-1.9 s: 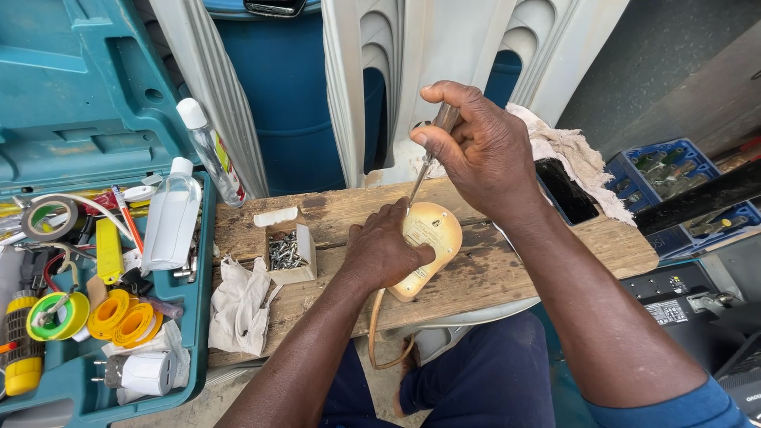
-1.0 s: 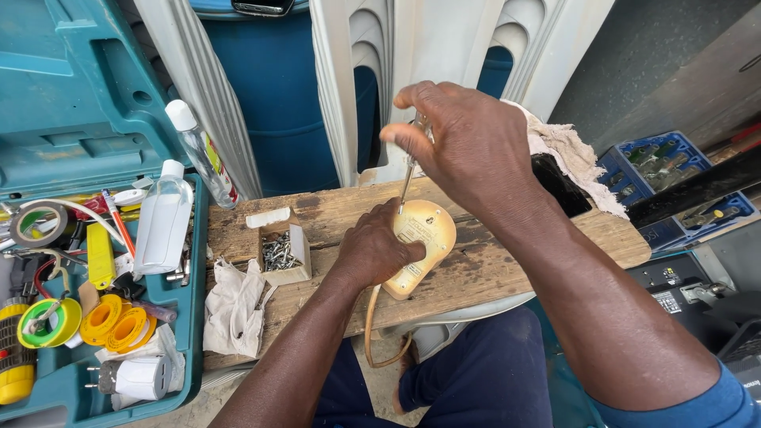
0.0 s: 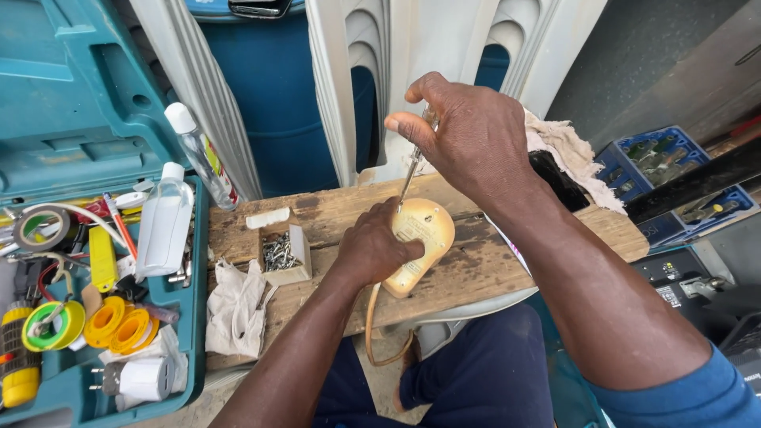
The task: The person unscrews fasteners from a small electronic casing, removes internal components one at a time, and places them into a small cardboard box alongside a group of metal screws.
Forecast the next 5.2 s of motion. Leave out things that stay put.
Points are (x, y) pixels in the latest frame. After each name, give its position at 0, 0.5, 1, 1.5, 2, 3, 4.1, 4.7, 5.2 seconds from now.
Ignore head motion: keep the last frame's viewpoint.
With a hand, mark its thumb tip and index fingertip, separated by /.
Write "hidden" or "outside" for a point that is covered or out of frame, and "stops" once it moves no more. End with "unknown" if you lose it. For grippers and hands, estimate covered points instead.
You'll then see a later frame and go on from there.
clear-handled screwdriver: (417, 152) (413, 156) (418, 160) (420, 160) (419, 160) (416, 167) (411, 163) (408, 163) (416, 170)
left hand: (422, 246)/(394, 197) (424, 249)/(396, 199) (424, 252)/(395, 202) (425, 251)/(395, 197) (425, 252)/(396, 197) (434, 251)/(394, 202) stops
right hand: (395, 123)/(409, 95) (405, 136)/(391, 71) (386, 139)/(411, 112) (414, 141)/(383, 117) (399, 124)/(424, 114) (404, 133)/(418, 132) (410, 179)/(380, 136) (385, 163)/(388, 112) (405, 139)/(408, 121)

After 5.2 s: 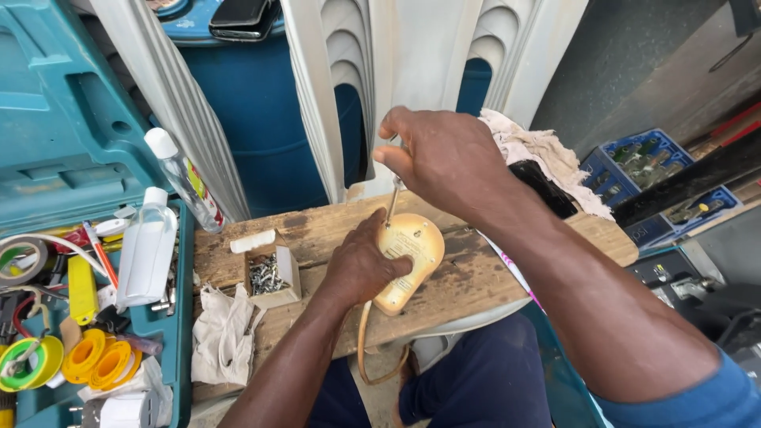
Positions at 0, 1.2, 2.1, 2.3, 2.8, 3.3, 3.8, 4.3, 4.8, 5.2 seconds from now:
clear-handled screwdriver: (397, 178) (398, 189) (400, 190) (404, 188) (407, 185) (402, 195) (404, 193) (403, 178) (405, 179) (392, 184)
right hand: (384, 149)/(387, 131) (388, 161)/(377, 136) (401, 198)/(381, 180) (392, 168)/(394, 144) (408, 176)/(400, 166) (399, 165)/(415, 162) (397, 168)/(416, 161) (392, 175)/(395, 162) (394, 169)/(383, 162) (349, 162)/(360, 171)

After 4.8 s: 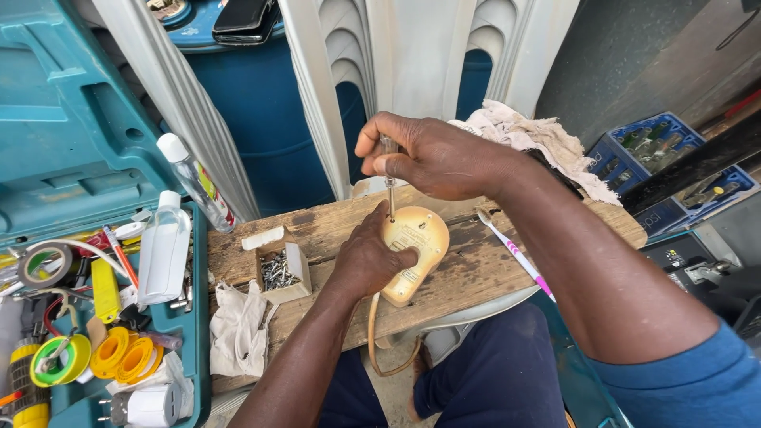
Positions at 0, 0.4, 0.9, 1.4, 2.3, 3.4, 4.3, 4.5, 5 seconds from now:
clear-handled screwdriver: (390, 174) (378, 179) (398, 204) hidden hidden (388, 272) (411, 269) (414, 267) (420, 264)
cream plastic electronic casing with cord: (411, 253) (411, 254) (414, 259) (411, 261) (391, 254) (373, 244) stops
small cardboard box of screws: (282, 272) (282, 272) (282, 272) (282, 272) (282, 272) (277, 257) (284, 266) (287, 269) (294, 277)
left hand: (415, 256)/(380, 205) (418, 258)/(380, 211) (423, 259)/(382, 217) (425, 261)/(385, 219) (389, 268)/(349, 230) (278, 292)/(262, 263) (280, 293)/(257, 246) (289, 293)/(255, 243) (305, 299)/(252, 253)
right hand: (379, 164)/(368, 158) (332, 159)/(346, 168) (339, 122)/(361, 178) (379, 98)/(370, 157) (399, 246)/(404, 249) (273, 267)/(291, 242) (310, 263)/(311, 266) (313, 264)/(314, 267) (322, 273)/(314, 267)

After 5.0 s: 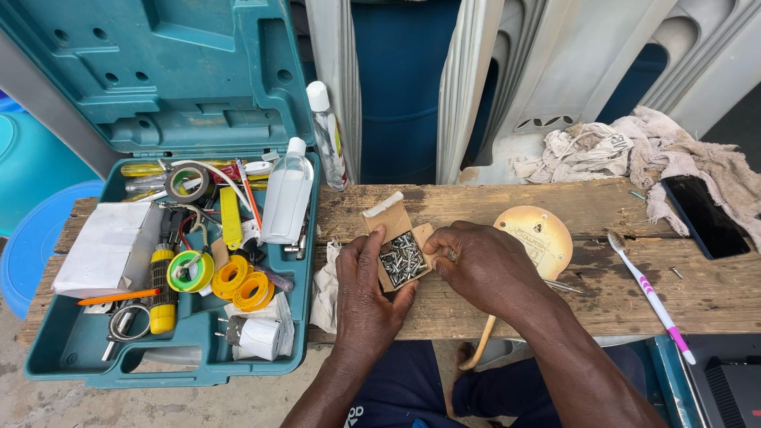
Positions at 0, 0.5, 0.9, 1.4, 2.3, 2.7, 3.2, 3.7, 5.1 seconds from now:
clear-handled screwdriver: (549, 282) (545, 285) (534, 286) (539, 288) (591, 270) (566, 265) (564, 264) (564, 254) (564, 254)
small cardboard box of screws: (402, 257) (402, 260) (402, 260) (400, 256) (386, 248) (383, 246) (382, 247) (383, 245) (399, 256)
left hand: (413, 283)/(379, 226) (414, 287)/(382, 228) (414, 287)/(384, 229) (415, 282)/(376, 224) (404, 277)/(380, 235) (400, 275)/(377, 234) (397, 274)/(372, 236) (385, 273)/(359, 236) (413, 288)/(378, 240)
right hand: (437, 263)/(429, 254) (435, 263)/(423, 257) (426, 267)/(419, 264) (427, 254)/(429, 259) (599, 209)/(598, 195) (558, 210)/(556, 183) (554, 211)/(558, 190) (561, 222)/(558, 207) (455, 288)/(445, 253)

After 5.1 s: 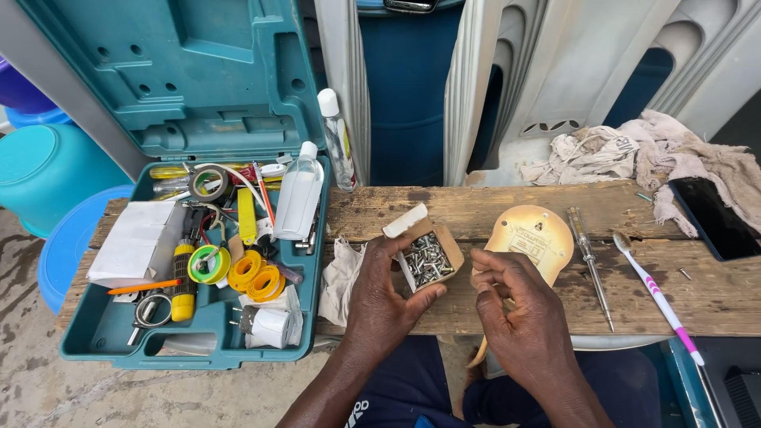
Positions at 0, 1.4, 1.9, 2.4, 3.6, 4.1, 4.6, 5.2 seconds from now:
small cardboard box of screws: (426, 257) (447, 274) (466, 275) (476, 277) (448, 268) (428, 270) (426, 264) (423, 262)
left hand: (441, 287)/(407, 239) (419, 259)/(425, 233) (435, 252)/(455, 231) (446, 251)/(468, 234) (417, 246)/(429, 227) (404, 246)/(411, 227) (411, 254)/(399, 226) (404, 256)/(387, 226)
right hand: (484, 287)/(474, 252) (469, 274)/(472, 246) (489, 283)/(490, 254) (499, 289)/(501, 255) (464, 306)/(474, 260) (469, 315)/(468, 266) (654, 232)/(637, 221) (673, 193)/(652, 170)

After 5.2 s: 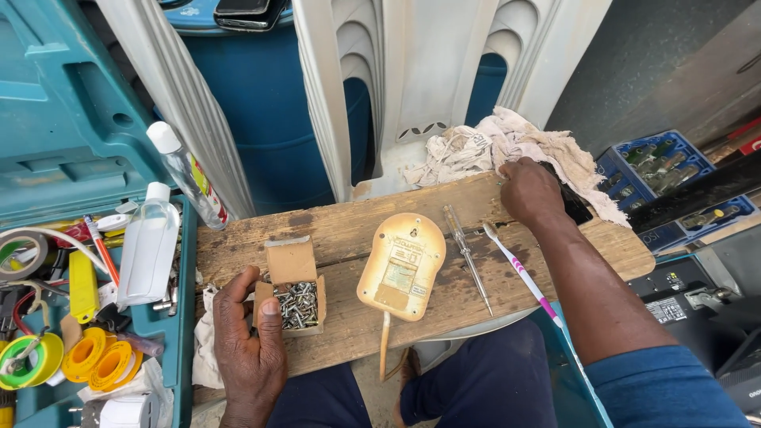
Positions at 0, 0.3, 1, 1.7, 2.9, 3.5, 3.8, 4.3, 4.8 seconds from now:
small cardboard box of screws: (295, 302) (294, 305) (282, 310) (282, 310) (282, 310) (282, 310) (272, 315) (284, 329) (306, 317)
small greenish screw: hidden hidden (440, 277) (428, 295) (527, 279) stops
left hand: (269, 303)/(250, 270) (268, 306)/(250, 273) (382, 350)/(393, 325) (410, 330)/(412, 311) (303, 342)/(245, 313) (305, 337)/(227, 290) (315, 324)/(229, 283) (316, 344)/(256, 293) (248, 333)/(237, 311)
right hand: (520, 185)/(503, 166) (508, 181)/(498, 179) (447, 288)/(436, 272) (435, 298)/(427, 286) (541, 245)/(545, 238) (535, 252)/(532, 238) (413, 298)/(408, 285) (309, 354)/(313, 288) (298, 351)/(346, 290)

